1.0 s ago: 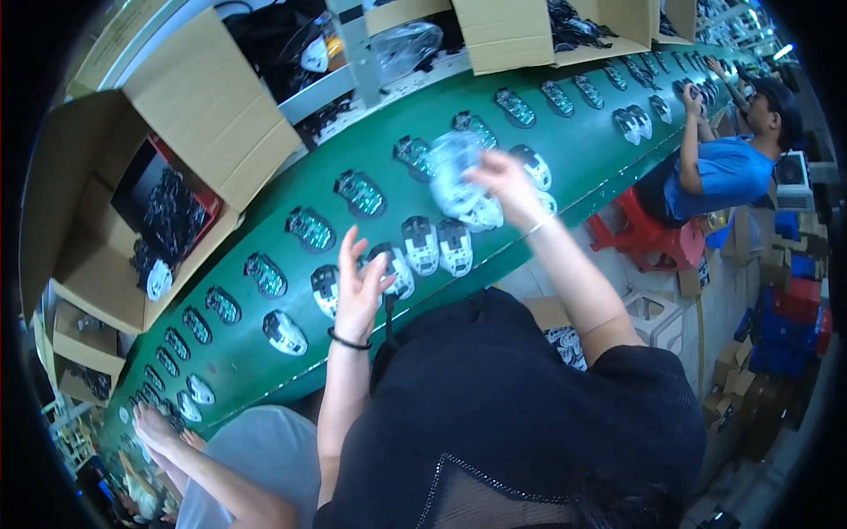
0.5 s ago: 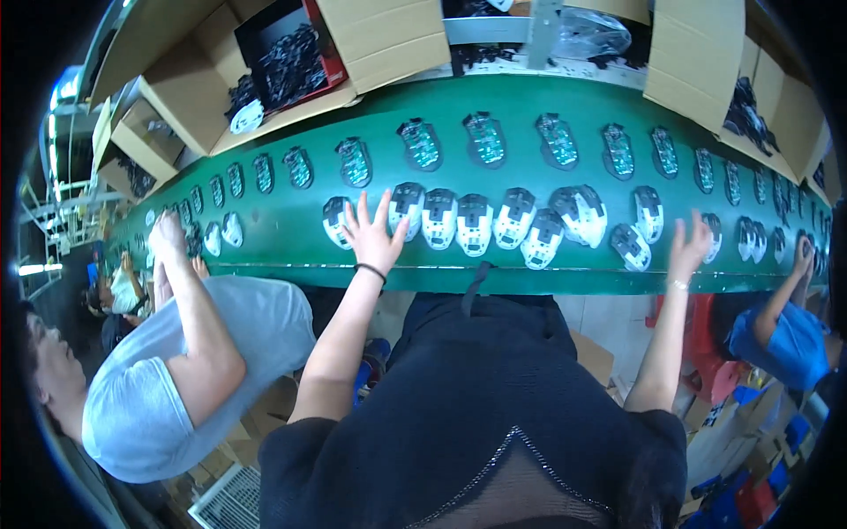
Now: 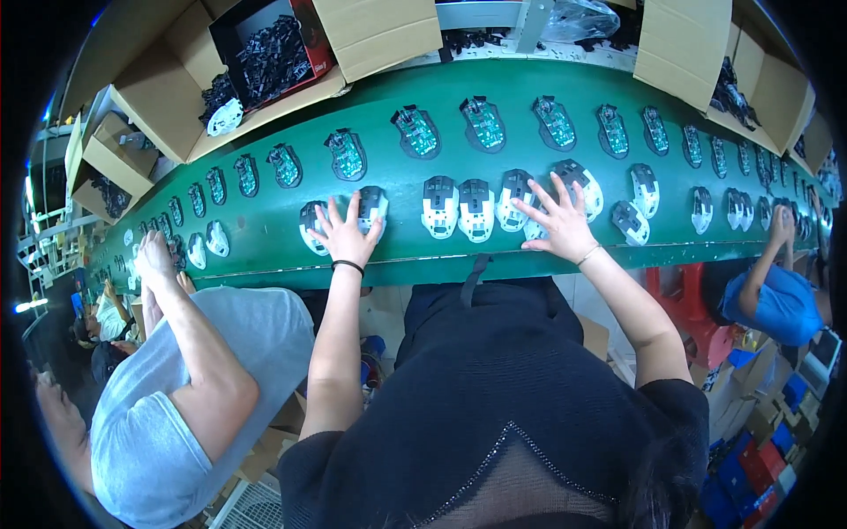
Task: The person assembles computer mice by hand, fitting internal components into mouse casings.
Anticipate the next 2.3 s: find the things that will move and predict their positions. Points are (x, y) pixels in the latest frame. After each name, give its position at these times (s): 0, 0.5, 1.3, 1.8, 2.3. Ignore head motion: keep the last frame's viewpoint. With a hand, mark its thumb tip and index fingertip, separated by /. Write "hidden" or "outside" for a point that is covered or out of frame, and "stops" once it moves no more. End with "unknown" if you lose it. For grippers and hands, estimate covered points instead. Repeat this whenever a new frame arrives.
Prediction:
white and black mouse shell: (372, 210) (351, 226) stops
white and black mouse shell: (439, 206) (397, 202) (356, 219) stops
white and black mouse shell: (476, 209) (436, 203) (396, 211) (396, 211) hidden
white and black mouse shell: (515, 200) (515, 200) (437, 185) (434, 188) (435, 194)
white and black mouse shell: (539, 224) (539, 224) (469, 211) (466, 212) (465, 222)
white and black mouse shell: (570, 189) (572, 187) (515, 183) stops
white and black mouse shell: (586, 189) (589, 188) (568, 193) stops
white and black mouse shell: (630, 222) (630, 222) (627, 217) (578, 213) (577, 211)
white and black mouse shell: (644, 189) (644, 189) (637, 182) (604, 190) (684, 135)
left hand: (381, 217)/(361, 190) (449, 225)/(446, 189) (483, 237)/(481, 185) (494, 232)/(500, 192) (425, 188)/(420, 163)
right hand: (528, 247)/(516, 202) (578, 200)/(591, 170) (611, 232)/(628, 178) (588, 197)/(610, 179) (695, 155)/(698, 139)

